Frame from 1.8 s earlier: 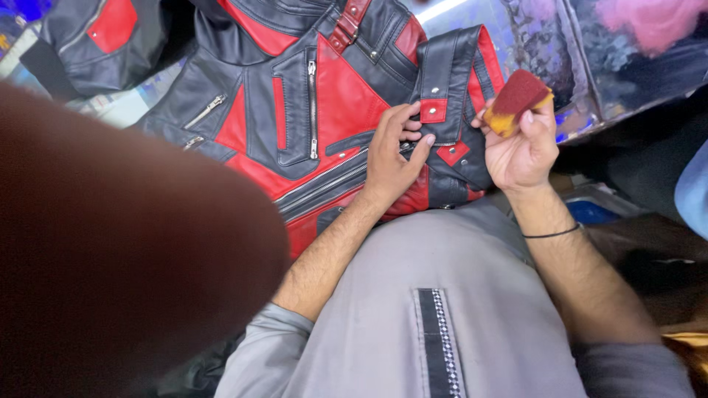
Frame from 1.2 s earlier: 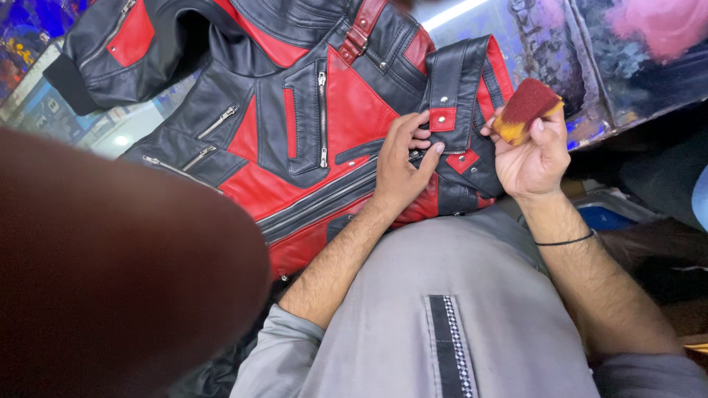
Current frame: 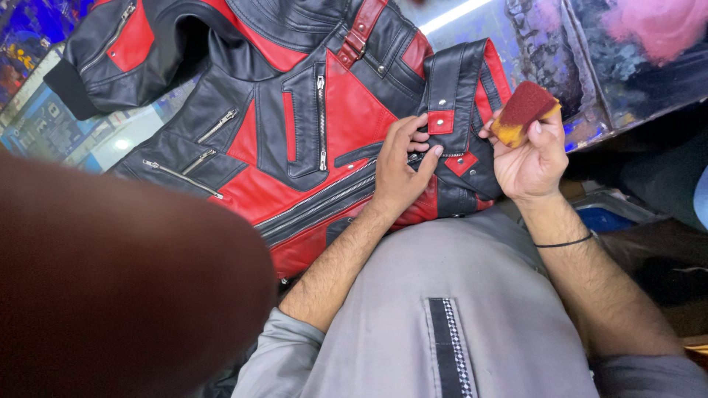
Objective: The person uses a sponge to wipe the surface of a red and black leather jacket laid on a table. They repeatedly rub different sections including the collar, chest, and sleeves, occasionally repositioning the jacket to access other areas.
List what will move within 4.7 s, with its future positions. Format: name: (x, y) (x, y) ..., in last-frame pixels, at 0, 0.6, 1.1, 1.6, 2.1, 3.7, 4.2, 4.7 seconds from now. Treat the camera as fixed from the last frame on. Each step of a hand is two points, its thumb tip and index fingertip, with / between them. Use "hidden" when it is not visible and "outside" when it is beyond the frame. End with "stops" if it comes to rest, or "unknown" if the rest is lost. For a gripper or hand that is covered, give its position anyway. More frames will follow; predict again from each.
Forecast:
red and black leather jacket: (280, 163) (280, 163) (280, 163) (280, 163) (280, 163) (206, 155) (192, 153) (183, 152)
red-stained yellow sponge: (523, 113) (530, 108) (531, 109) (531, 111) (530, 112) (414, 131) (347, 97) (308, 102)
left hand: (437, 148)/(426, 116) (444, 145)/(431, 112) (444, 147)/(433, 114) (444, 148)/(432, 115) (446, 149)/(432, 116) (315, 73)/(312, 61) unknown
right hand: (538, 126)/(526, 99) (545, 119)/(532, 94) (545, 121)/(534, 96) (543, 123)/(532, 97) (544, 122)/(533, 96) (427, 129)/(423, 109) (345, 107)/(354, 75) (323, 103)/(298, 91)

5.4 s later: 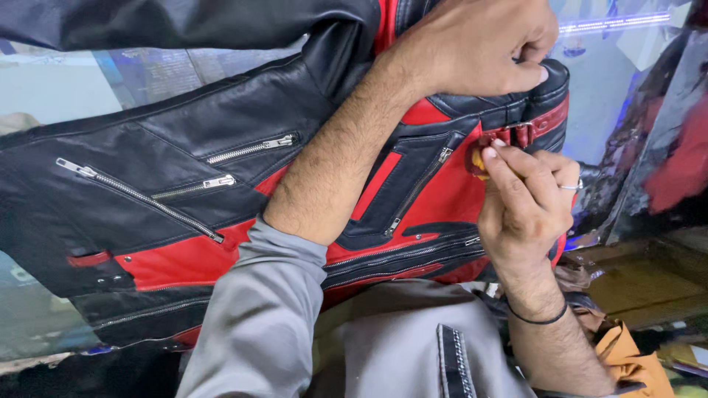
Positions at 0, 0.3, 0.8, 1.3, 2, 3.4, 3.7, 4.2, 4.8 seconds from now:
red and black leather jacket: (330, 216) (335, 217) (337, 218) (336, 221) (339, 221) (354, 224) (348, 217) (347, 221) (369, 231)
red-stained yellow sponge: (483, 159) (483, 158) (473, 157) (482, 155) (475, 170) (571, 221) (572, 229) (573, 241) (590, 246)
left hand: (525, 72)/(513, 57) (525, 78)/(501, 60) (529, 80)/(504, 63) (527, 73)/(505, 59) (531, 71)/(505, 57) (464, 160)/(492, 143) (445, 163)/(481, 136) (452, 177)/(479, 159) (493, 184)/(505, 167)
right hand: (492, 168)/(486, 155) (493, 167)/(485, 156) (481, 167)/(472, 152) (489, 160)/(482, 149) (484, 173)/(477, 158) (582, 240)/(592, 213) (585, 250)/(589, 222) (583, 266)/(586, 234) (600, 269)/(607, 232)

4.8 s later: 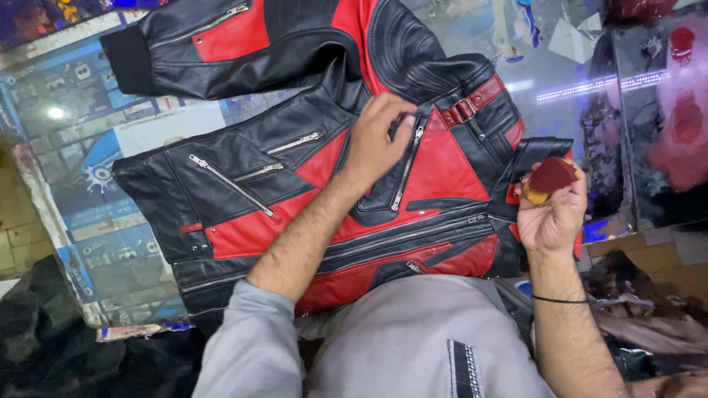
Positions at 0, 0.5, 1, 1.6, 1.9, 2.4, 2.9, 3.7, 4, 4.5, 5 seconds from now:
red-stained yellow sponge: (549, 180) (519, 174) (457, 155) (436, 133) (434, 129) (425, 149) (434, 134) (443, 133) (436, 144) (431, 149) (426, 167)
left hand: (411, 125)/(414, 111) (414, 140)/(412, 116) (408, 153)/(417, 120) (394, 147)/(385, 104) (392, 149)/(380, 105) (392, 149)/(381, 105) (395, 150)/(388, 104) (426, 222)/(392, 177) (389, 277)/(342, 188) (418, 235)/(379, 192) (421, 238)/(383, 194)
right hand: (562, 192)/(562, 168) (531, 185)/(527, 156) (453, 166)/(460, 138) (442, 138)/(437, 127) (438, 134)/(436, 126) (429, 149)/(424, 135) (434, 143)/(431, 131) (436, 141)/(435, 129) (429, 153)/(428, 139) (432, 157)/(429, 144) (425, 174)/(423, 162)

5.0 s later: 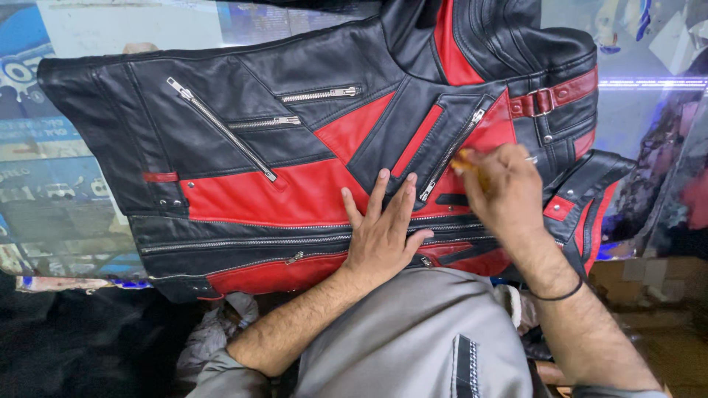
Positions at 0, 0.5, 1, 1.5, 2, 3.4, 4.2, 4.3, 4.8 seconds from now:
red-stained yellow sponge: (467, 165) (451, 188) (499, 144) (450, 185) (460, 188) (566, 188) outside outside outside
left hand: (429, 237)/(411, 185) (429, 237)/(411, 187) (427, 237)/(408, 187) (426, 237)/(410, 187) (425, 237)/(409, 185) (424, 242)/(414, 214) (510, 270)/(512, 251) (510, 269)/(513, 251) (504, 276)/(507, 258)
right hand: (462, 172)/(467, 158) (453, 187)/(451, 170) (484, 153)/(493, 134) (458, 184)/(458, 169) (468, 188)/(469, 172) (558, 198)/(573, 183) outside outside outside

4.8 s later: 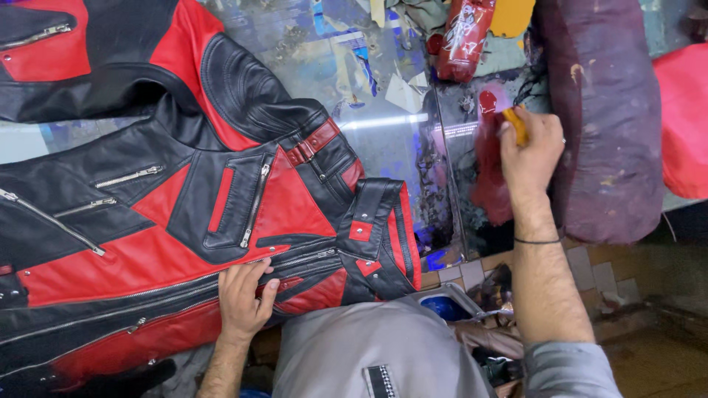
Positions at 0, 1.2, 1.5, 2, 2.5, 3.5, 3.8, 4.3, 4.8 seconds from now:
red and black leather jacket: (194, 230) (194, 230) (194, 230) (194, 230) (210, 198) (176, 204) (181, 192) (167, 186) (214, 219)
red-stained yellow sponge: (511, 125) (505, 165) (420, 178) (329, 187) (314, 198) (276, 130) (278, 109) (284, 100) (317, 110)
left hand: (276, 279)/(269, 260) (272, 257)/(264, 241) (271, 248)/(264, 233) (201, 276)/(214, 254) outside (30, 312)/outside (340, 283)/(357, 268) (367, 244)/(374, 238) (352, 245)/(362, 233)
right hand: (506, 128)/(516, 115) (502, 170)/(508, 160) (429, 194)/(436, 168) (336, 198)/(335, 171) (320, 205)/(326, 184) (286, 135)/(284, 111) (294, 107)/(277, 98) (296, 93)/(274, 97) (333, 109)/(315, 102)

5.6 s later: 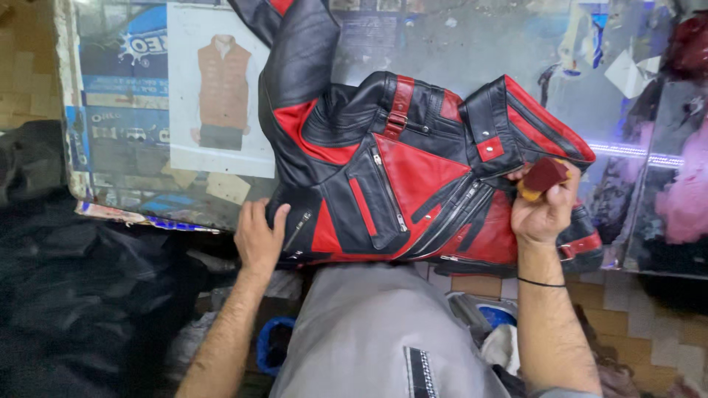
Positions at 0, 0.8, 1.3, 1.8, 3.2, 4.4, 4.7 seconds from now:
red and black leather jacket: (363, 229) (320, 247) (324, 256) (320, 250) (351, 213) (310, 249) (300, 247)
red-stained yellow sponge: (543, 178) (516, 206) (415, 273) (422, 290) (493, 272) (386, 248) (383, 234)
left hand: (285, 203)/(263, 196) (410, 146)/(403, 116) (439, 168)/(440, 139) (432, 161)/(427, 137) (444, 159)/(453, 131) (442, 173)/(450, 152) (438, 170)/(446, 152)
right hand: (560, 188)/(557, 164) (529, 222)/(520, 200) (424, 288)/(430, 267) (432, 308)/(445, 285) (504, 292)/(513, 266) (374, 249)/(396, 249) (376, 229)/(387, 228)

